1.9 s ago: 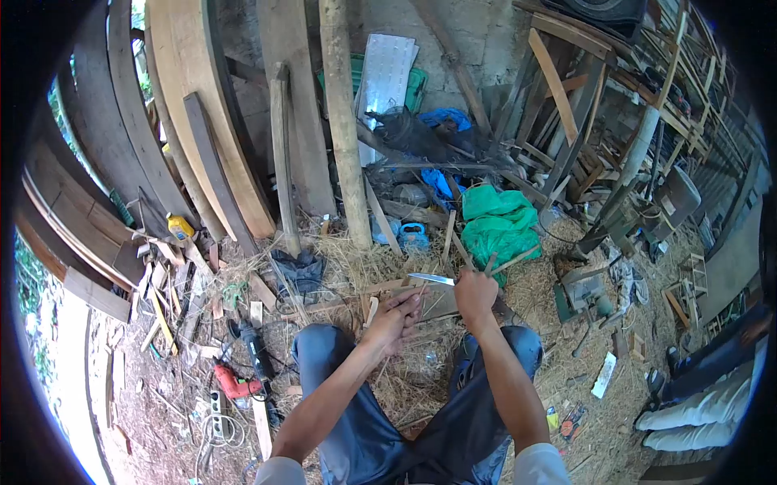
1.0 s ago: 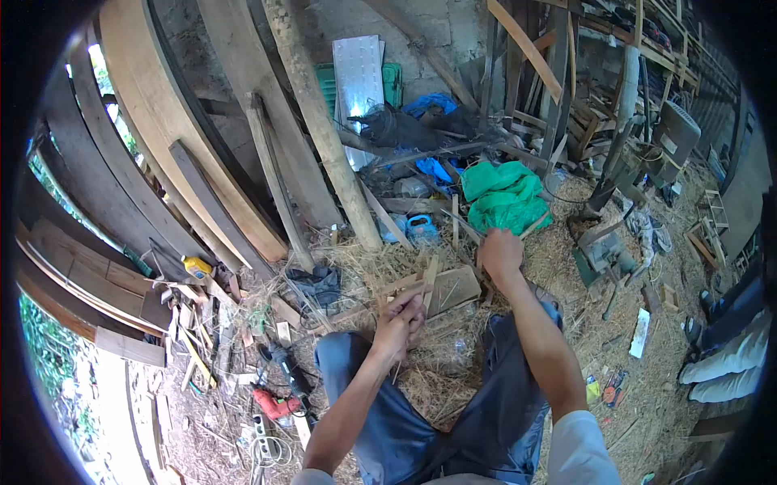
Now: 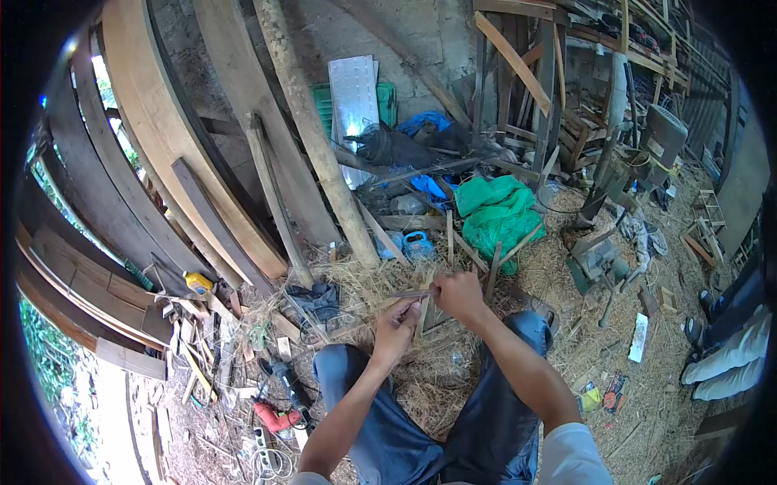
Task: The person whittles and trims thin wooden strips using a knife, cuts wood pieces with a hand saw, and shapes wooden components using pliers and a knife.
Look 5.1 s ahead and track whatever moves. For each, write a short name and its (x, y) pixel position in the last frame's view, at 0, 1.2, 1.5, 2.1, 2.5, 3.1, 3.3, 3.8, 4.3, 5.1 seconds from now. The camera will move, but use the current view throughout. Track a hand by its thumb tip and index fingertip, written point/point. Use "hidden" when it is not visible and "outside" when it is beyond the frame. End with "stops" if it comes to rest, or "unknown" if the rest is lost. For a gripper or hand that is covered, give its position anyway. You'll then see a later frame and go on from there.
knife with dark handle: (421, 292) (467, 245) (435, 280) (427, 270) (433, 279) (404, 305) (407, 314) (407, 310) (427, 281) (421, 285)
thin wooden stick: (409, 319) (406, 324) (412, 327) (396, 282) (396, 292) (411, 267) (421, 273) (418, 266) (429, 273) (415, 272)
left hand: (418, 304)/(422, 295) (415, 308)/(423, 300) (421, 300)/(432, 295) (385, 271)/(390, 272) (370, 294)/(372, 295) (408, 316)/(414, 317) (417, 319)/(422, 320) (410, 317)/(418, 320) (423, 323)/(429, 326) (416, 317)/(423, 320)
right hand: (439, 287)/(440, 285) (475, 255)/(476, 256) (451, 274)/(453, 275) (417, 291)/(418, 292) (427, 285)/(430, 283) (419, 308)/(422, 301) (424, 307)/(426, 302) (429, 300)/(433, 300) (441, 286)/(443, 286) (442, 278)/(445, 278)

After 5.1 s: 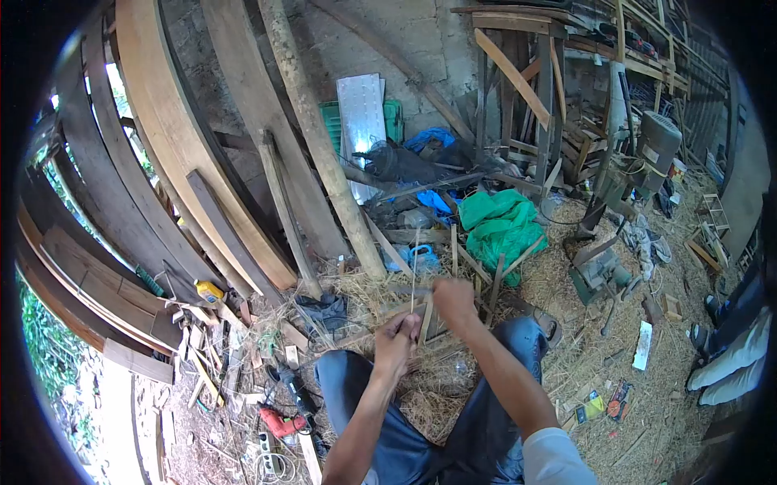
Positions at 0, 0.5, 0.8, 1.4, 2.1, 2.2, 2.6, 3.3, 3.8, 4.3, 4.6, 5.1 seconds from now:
knife with dark handle: (422, 292) (443, 277) (436, 286) (439, 277) (412, 312) (413, 311) (438, 292) (404, 319) (465, 269) (410, 310) (407, 315) (432, 292)
thin wooden stick: (414, 278) (430, 287) (433, 286) (417, 279) (420, 285) (424, 286) (398, 284) (418, 286) (411, 302) (411, 287) (418, 289) (409, 298)
left hand: (415, 320)/(421, 323) (418, 332)/(423, 335) (421, 334)/(423, 334) (404, 324)/(409, 327) (404, 330)/(409, 332) (403, 332)/(407, 336) (384, 334)/(387, 339) (407, 328)/(414, 332) (388, 343)/(390, 341) (402, 326)/(406, 332) (408, 333)/(413, 336) (395, 343)/(395, 339)
right hand: (442, 286)/(445, 286) (451, 285)/(452, 286) (447, 290)/(452, 292) (441, 281)/(449, 281) (417, 307)/(421, 317) (424, 302)/(426, 311) (440, 284)/(433, 285) (408, 317)/(412, 326) (461, 266)/(460, 273) (414, 307)/(408, 305) (409, 311)/(408, 320) (431, 292)/(432, 303)

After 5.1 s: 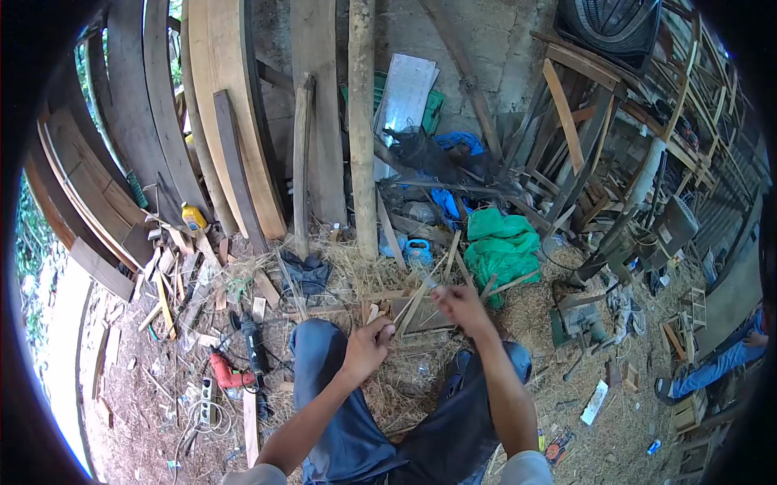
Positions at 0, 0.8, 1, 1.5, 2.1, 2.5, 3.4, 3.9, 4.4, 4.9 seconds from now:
knife with dark handle: (438, 291) (415, 304) (405, 308) (413, 302) (433, 290) (444, 295) (420, 293) (436, 277) (452, 277) (444, 288)
thin wooden stick: (418, 290) (418, 286) (419, 284) (419, 286) (398, 259) (400, 264) (429, 274) (414, 291) (423, 302) (428, 291)
left hand: (390, 331)/(390, 327) (394, 320)/(394, 318) (394, 312)/(395, 311) (392, 318)/(395, 314) (388, 295)/(391, 300) (395, 299)/(398, 303) (419, 318)/(424, 319) (404, 325)/(407, 332) (410, 333)/(412, 327) (405, 332)/(404, 329)
right hand: (439, 291)/(435, 301) (418, 300)/(420, 312) (408, 305)/(411, 317) (416, 298)/(418, 311) (429, 302)/(432, 305) (432, 294)/(437, 288) (432, 300)/(432, 297) (445, 285)/(446, 286) (454, 283)/(455, 286) (437, 291)/(436, 294)

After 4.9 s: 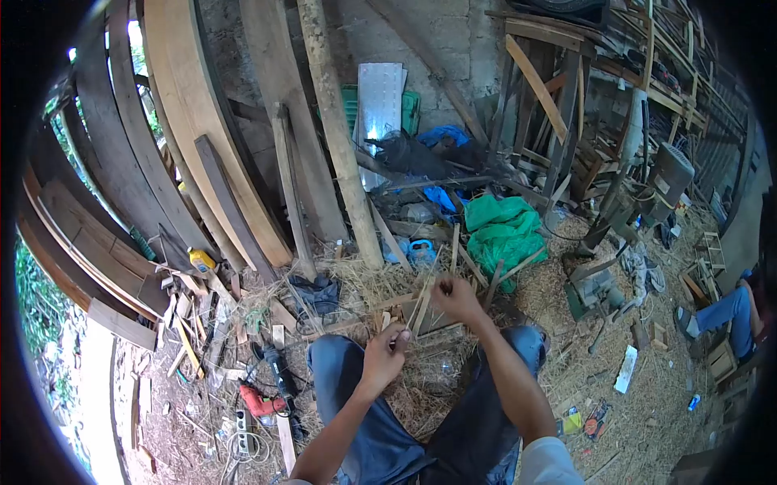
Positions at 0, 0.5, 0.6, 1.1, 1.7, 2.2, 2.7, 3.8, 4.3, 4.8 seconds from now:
knife with dark handle: (441, 285) (448, 268) (446, 285) (432, 288) (433, 291) (416, 320) (439, 283) (440, 278) (427, 293) (466, 260)
thin wooden stick: (422, 291) (407, 325) (405, 326) (419, 323) (413, 328) (416, 328) (405, 333) (399, 328) (407, 322) (414, 335)
left hand: (407, 335)/(406, 332) (410, 319)/(418, 312) (410, 316)/(419, 309) (417, 323)/(422, 308) (413, 329)/(419, 314) (415, 326)/(420, 308) (408, 325)/(411, 306) (398, 327)/(404, 311) (404, 319)/(410, 303) (409, 333)/(415, 316)
right hand: (435, 289)/(435, 292) (430, 282)/(430, 294) (430, 290)/(437, 293) (441, 294)/(443, 292) (443, 291)/(447, 292) (426, 318)/(429, 314) (451, 283)/(453, 285) (446, 282)/(450, 285) (444, 293)/(446, 292) (463, 275)/(467, 279)

